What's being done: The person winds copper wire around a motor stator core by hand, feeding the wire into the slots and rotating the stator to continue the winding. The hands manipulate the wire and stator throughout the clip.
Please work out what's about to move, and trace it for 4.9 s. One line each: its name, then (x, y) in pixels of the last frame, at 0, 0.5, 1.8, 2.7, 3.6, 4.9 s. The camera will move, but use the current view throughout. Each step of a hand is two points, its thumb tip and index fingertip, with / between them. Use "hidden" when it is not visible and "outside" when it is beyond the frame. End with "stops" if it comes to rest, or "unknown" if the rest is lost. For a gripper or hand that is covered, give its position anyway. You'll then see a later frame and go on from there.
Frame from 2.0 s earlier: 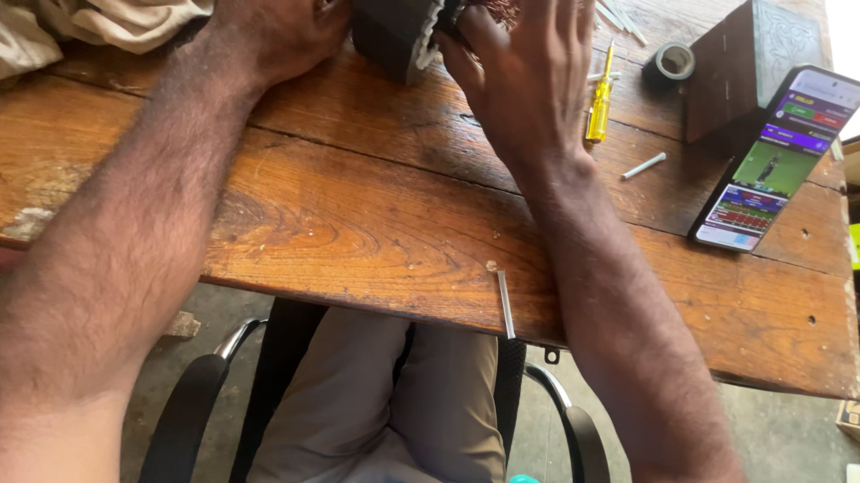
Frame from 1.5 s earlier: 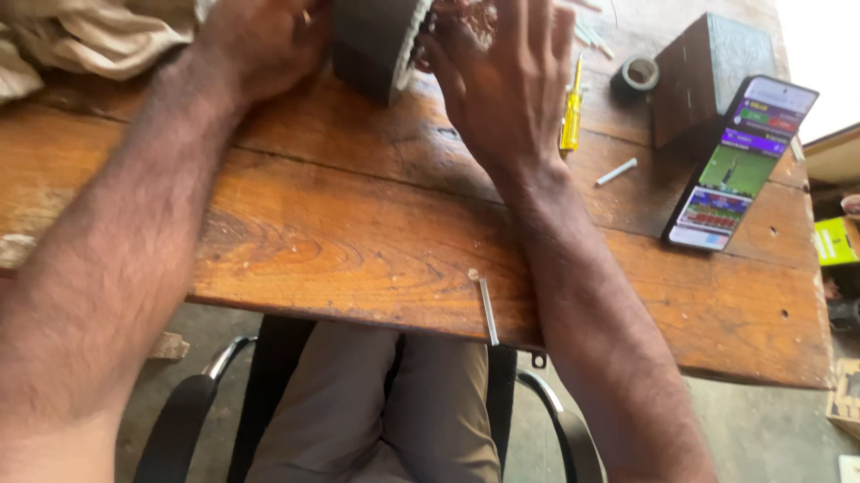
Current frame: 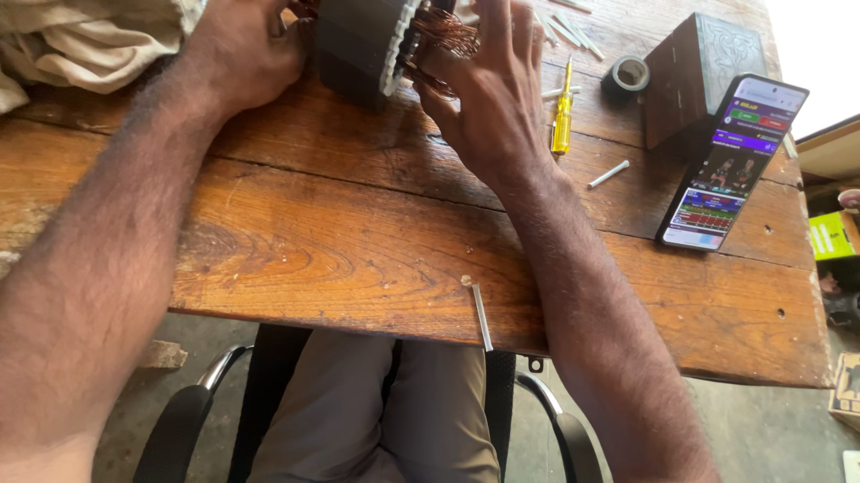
copper wire coil bundle: (446, 32) (449, 30) (451, 24) (456, 20) (459, 26) (465, 21)
left hand: (301, 40)/(315, 5) (327, 27)/(297, 48) (330, 34)/(311, 50) (330, 26)/(311, 50) (317, 23)/(312, 55) (306, 33)/(311, 61)
right hand: (417, 95)/(427, 69) (426, 90)/(433, 67) (410, 94)/(427, 45) (412, 89)/(435, 50) (411, 80)/(432, 57) (408, 69)/(420, 44)

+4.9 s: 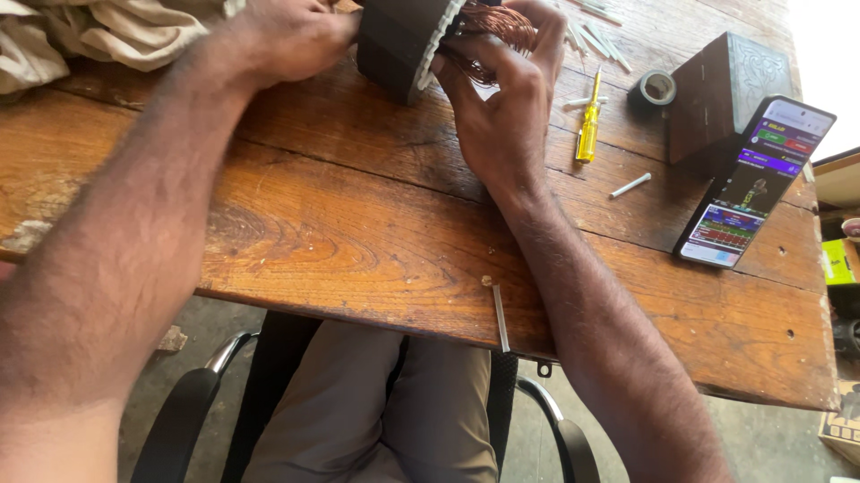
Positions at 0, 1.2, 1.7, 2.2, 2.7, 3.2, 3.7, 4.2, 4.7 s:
dark stator core with white slot liners: (406, 40) (399, 39) (405, 41) (411, 52) (409, 56) (406, 54) (387, 58) (389, 57) (404, 33)
copper wire coil bundle: (494, 24) (492, 23) (491, 21) (499, 37) (488, 44) (490, 41) (479, 50) (492, 41) (486, 42)
left hand: (334, 24)/(337, 53) (323, 28)/(339, 31) (363, 0)/(336, 23) (346, 13)/(359, 33) unknown
right hand: (436, 67)/(450, 44) (448, 75)/(473, 61) (458, 66)/(475, 61) (464, 84)/(475, 52) (456, 78)/(470, 39) (458, 80)/(473, 51) (447, 102)/(448, 72) (445, 94)/(458, 66) (441, 92)/(450, 68)

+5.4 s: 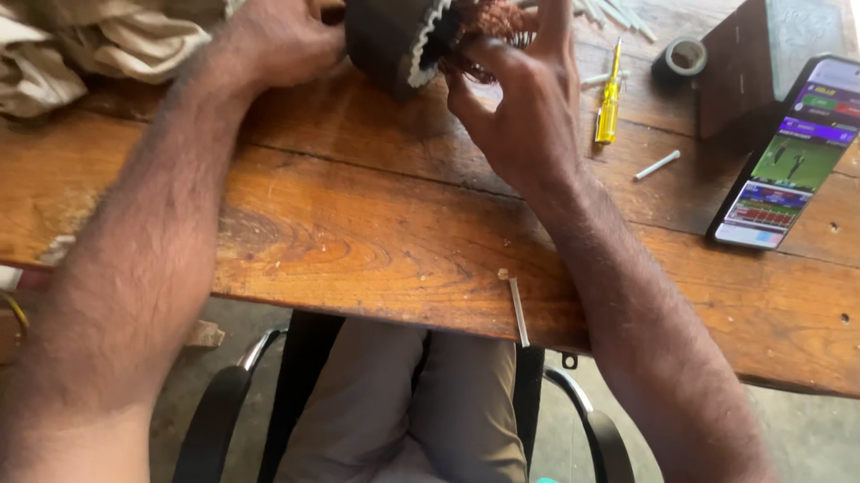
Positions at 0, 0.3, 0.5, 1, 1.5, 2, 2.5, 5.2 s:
dark stator core with white slot liners: (399, 38) (400, 27) (405, 25) (408, 19) (404, 19) (402, 24) (419, 13) outside
copper wire coil bundle: (496, 20) (494, 22) (493, 25) (489, 27) (483, 28) (484, 16) outside outside
left hand: (368, 27)/(354, 29) (373, 33)/outside (376, 30)/outside (372, 31)/outside (373, 37)/outside (329, 60)/(350, 30) (368, 6)/outside unknown
right hand: (458, 83)/(462, 56) (457, 81)/(458, 56) (449, 82)/(455, 55) (449, 83)/(460, 60) (431, 86)/(456, 58) (445, 64)/(458, 40) outside (493, 31)/outside

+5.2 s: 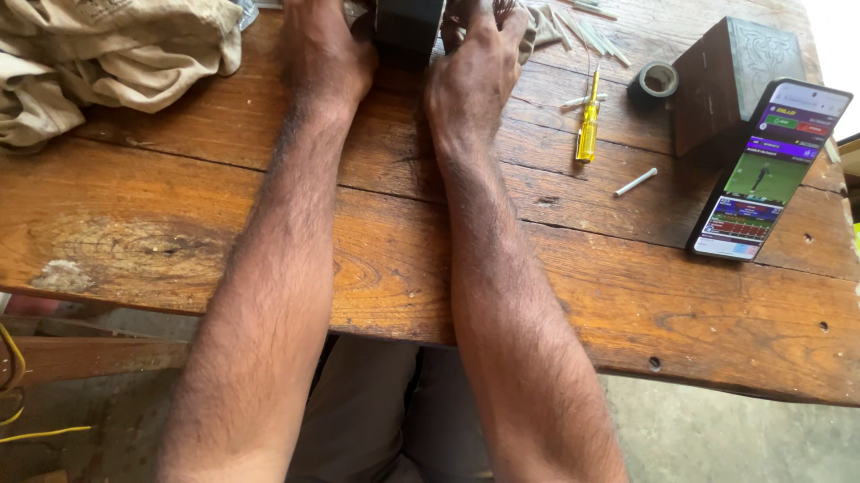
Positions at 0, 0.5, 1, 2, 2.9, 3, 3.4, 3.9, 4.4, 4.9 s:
dark stator core with white slot liners: (407, 24) (409, 20) outside outside outside outside outside (417, 5) (412, 29) (416, 29)
copper wire coil bundle: (494, 8) (494, 2) outside outside outside outside outside (479, 10) (473, 43) (482, 38)
right hand: (479, 57)/outside (472, 60)/outside (465, 63)/(468, 7) (465, 62)/(467, 14) (467, 61)/(465, 14) (467, 62)/(461, 12) (466, 61)/(457, 20) (480, 65)/(462, 48) (439, 96)/(448, 42) (449, 97)/(451, 44)

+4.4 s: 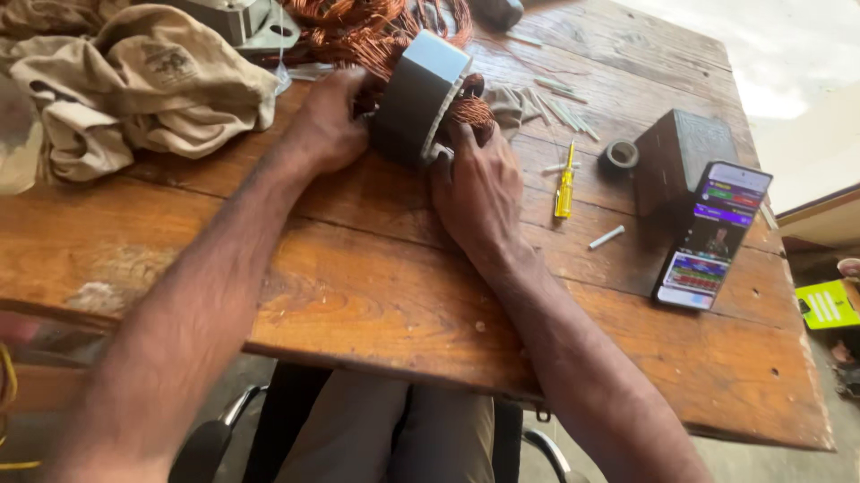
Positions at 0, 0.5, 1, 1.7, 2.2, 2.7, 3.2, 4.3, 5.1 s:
dark stator core with white slot liners: (418, 98) (420, 98) (417, 99) (415, 97) (413, 101) (415, 105) (413, 103) (402, 108) (406, 109)
copper wire coil bundle: (469, 113) (477, 109) (477, 108) (478, 107) (476, 104) (483, 105) (479, 108) (482, 99) (482, 102)
left hand: (380, 119)/(387, 92) (357, 121)/(374, 65) (342, 121)/(360, 74) (379, 104)/(378, 66) (385, 105)/(374, 72) (362, 112)/(380, 61) (345, 118)/(366, 71) (349, 112)/(355, 72) unknown
right hand: (439, 154)/(448, 111) (447, 156)/(450, 112) (444, 153)/(457, 128) (445, 148)/(453, 126) (439, 146)/(452, 120) (445, 141)/(456, 122) (448, 142)/(452, 124) (439, 134)/(462, 126) (452, 137)/(458, 128)

